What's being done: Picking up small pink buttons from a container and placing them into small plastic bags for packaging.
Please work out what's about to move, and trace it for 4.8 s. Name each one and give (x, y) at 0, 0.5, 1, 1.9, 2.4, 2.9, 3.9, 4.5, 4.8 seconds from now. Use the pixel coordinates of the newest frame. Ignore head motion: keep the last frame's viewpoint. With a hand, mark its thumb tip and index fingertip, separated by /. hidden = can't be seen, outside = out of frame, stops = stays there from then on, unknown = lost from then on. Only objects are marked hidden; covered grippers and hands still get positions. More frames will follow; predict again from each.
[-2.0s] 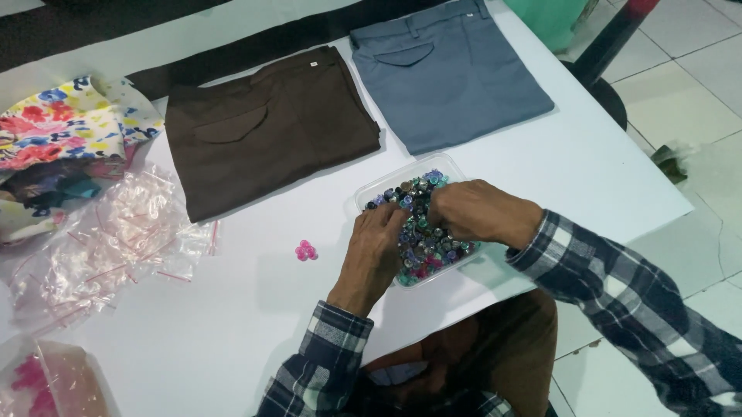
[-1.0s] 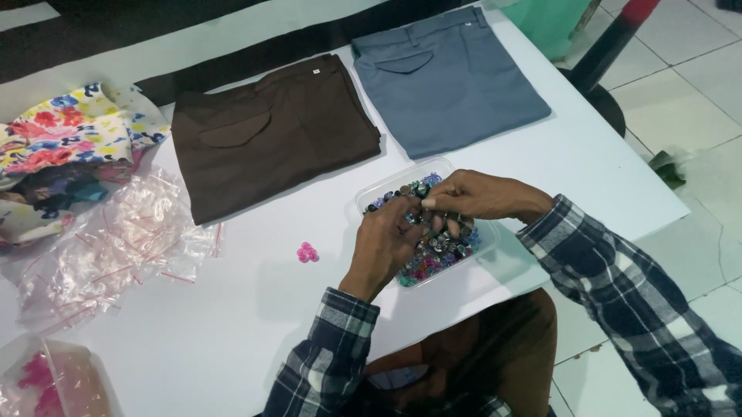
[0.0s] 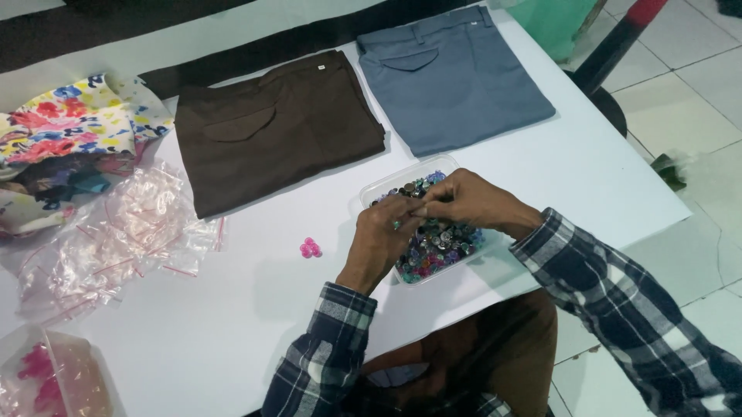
small pink button: hidden hidden hidden hidden hidden hidden (316, 296) (310, 268) (313, 266)
left hand: (421, 221)/(425, 207) (411, 214)/(416, 210) (411, 214)/(416, 210) (408, 220)/(414, 216) (407, 219)/(414, 217) (407, 219)/(415, 214) (300, 288)/(291, 280) (303, 282)/(299, 268) (302, 279)/(302, 269)
right hand: (423, 210)/(417, 216) (454, 240)/(440, 244) (468, 231)/(461, 232) (468, 237)/(465, 234) (441, 226)/(442, 220) (455, 234)/(455, 230) (318, 301)/(315, 291) (315, 276)/(315, 264) (320, 275)/(318, 267)

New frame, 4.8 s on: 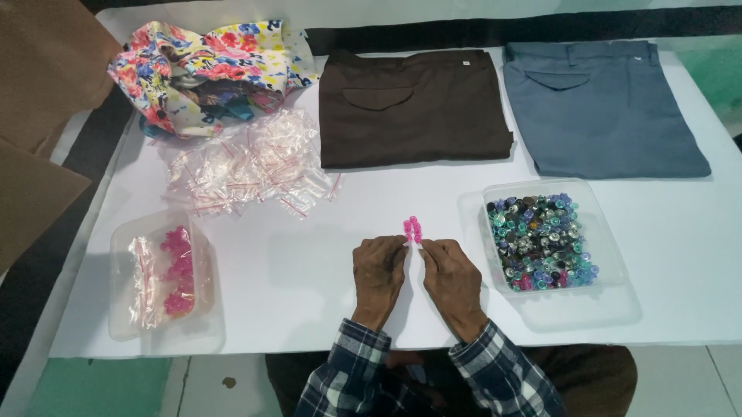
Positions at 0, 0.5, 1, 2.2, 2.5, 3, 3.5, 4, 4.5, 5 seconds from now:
left hand: (403, 249)/(407, 240) (403, 256)/(407, 251) (398, 252)/(404, 249) (401, 252)/(407, 249) (402, 250)/(408, 247) (404, 251)/(407, 247) (407, 254)/(410, 250) (539, 278)/(543, 280) (516, 256)/(528, 252) (529, 237)/(544, 229)
right hand: (423, 250)/(423, 242) (424, 253)/(423, 247) (423, 255)/(414, 250) (425, 255)/(415, 248) (423, 253)/(414, 245) (424, 254)/(416, 246) (421, 259)/(415, 249) (569, 260)/(552, 253) (574, 260)/(551, 260) (542, 269)/(541, 264)

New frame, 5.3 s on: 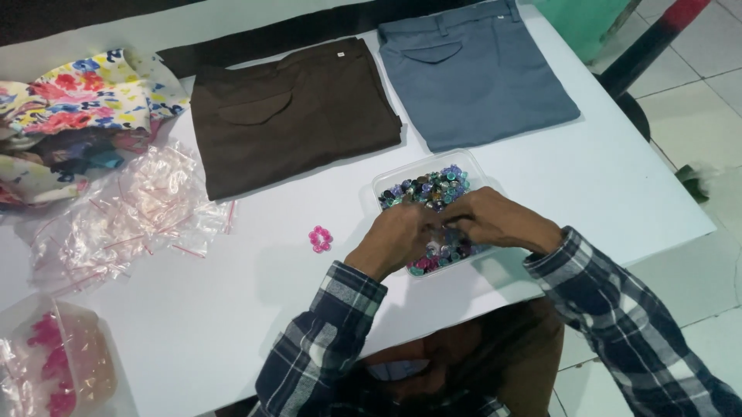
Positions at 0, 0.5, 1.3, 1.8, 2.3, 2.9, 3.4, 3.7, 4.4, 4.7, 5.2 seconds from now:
small pink button: hidden hidden hidden hidden hidden hidden hidden hidden (443, 255) (439, 224) (419, 233)
left hand: (430, 235)/(438, 233) (424, 232)/(428, 229) (440, 228)/(451, 206) (439, 223)/(447, 214) (417, 224)/(418, 213) (415, 224)/(422, 215) (419, 215)/(423, 209) (418, 217)/(422, 214) (418, 219)/(420, 215) (422, 221)/(420, 218) (409, 246)/(409, 242)
right hand: (458, 223)/(437, 224) (471, 227)/(465, 224) (452, 222)/(447, 229) (452, 231)/(434, 221) (436, 229)/(427, 205) (461, 237)/(455, 238) (439, 268)/(422, 270) (459, 237)/(455, 234) (442, 243)/(434, 242) (437, 234)/(430, 218) (418, 246)/(413, 229)

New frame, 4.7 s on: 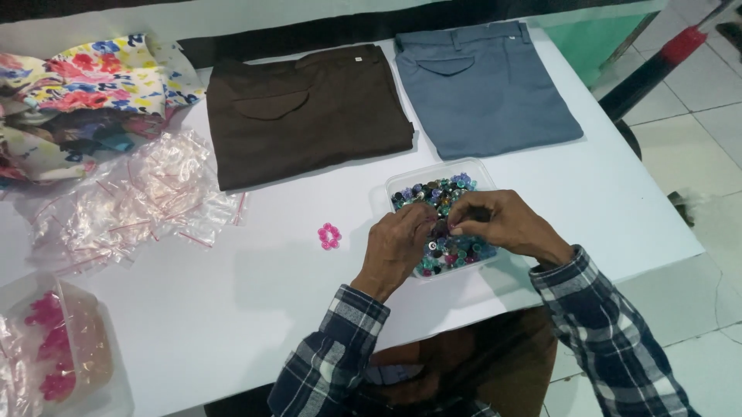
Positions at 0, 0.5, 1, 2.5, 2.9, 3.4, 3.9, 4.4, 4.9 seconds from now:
small clear zip bag: hidden hidden hidden (181, 236) (193, 230) (200, 232) (199, 221) (262, 230) (274, 239)
small pink button: (450, 227) (432, 233) (338, 259) (342, 251) (342, 251) (342, 251) (342, 251) hidden hidden
left hand: (435, 221)/(434, 219) (426, 244)/(427, 239) (324, 264)/(322, 259) (177, 246)/(157, 228) (171, 244)/(166, 226) (180, 244)/(174, 225) (179, 249)/(186, 234) (260, 253)/(260, 247) (271, 245)/(269, 241)
right hand: (451, 234)/(445, 219) (435, 243)/(432, 226) (337, 264)/(335, 255) (191, 242)/(185, 215) (210, 223)/(204, 214) (217, 220)/(214, 216) (213, 221)/(207, 219) (275, 255)/(277, 254) (294, 261)/(294, 259)

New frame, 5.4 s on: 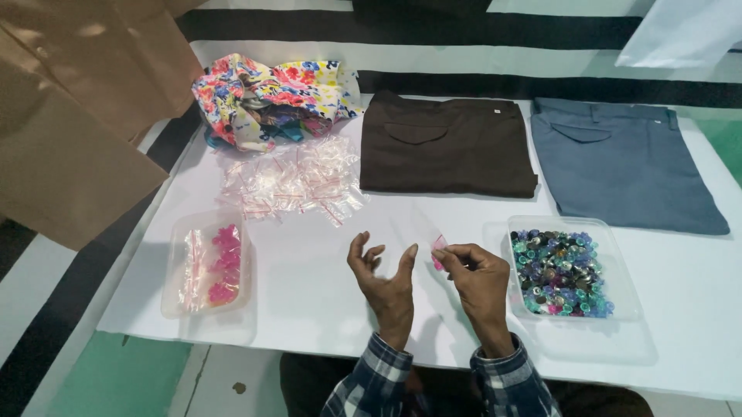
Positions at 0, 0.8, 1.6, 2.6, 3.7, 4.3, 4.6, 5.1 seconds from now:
small clear zip bag: (424, 229) (432, 220) (459, 267) (457, 295) (397, 268) (409, 269) stops
left hand: (417, 248)/(362, 235) (428, 245)/(433, 246) (445, 281)/(460, 270) (449, 312)/(459, 292) (393, 264)/(391, 262) (403, 263)/(406, 257) (401, 260)/(407, 247) (400, 258)/(403, 250)
right hand: (435, 252)/(441, 249) (446, 259)/(443, 243) (470, 278)/(456, 278) (473, 308)/(465, 294) (468, 275)/(461, 264) (445, 273)/(439, 266) (444, 273)/(439, 267) (438, 273)/(434, 267)

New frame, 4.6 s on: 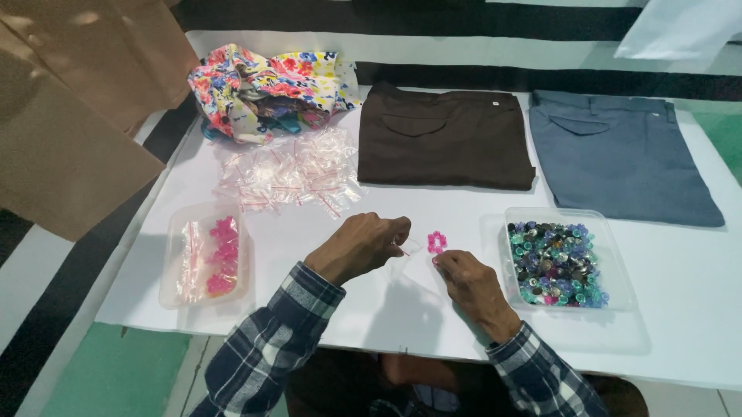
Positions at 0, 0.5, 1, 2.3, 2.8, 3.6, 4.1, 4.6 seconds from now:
cluster of pink buttons: (437, 242) (437, 242) (437, 242) (437, 242) (436, 241) (436, 238) (432, 237) (407, 265)
right hand: (440, 265)/(436, 260) (434, 266)/(430, 260) (428, 238)/(429, 227) (435, 254)/(431, 248) (423, 240)/(419, 230) (446, 242)/(445, 234) (456, 251)/(455, 244) (427, 242)/(425, 226)

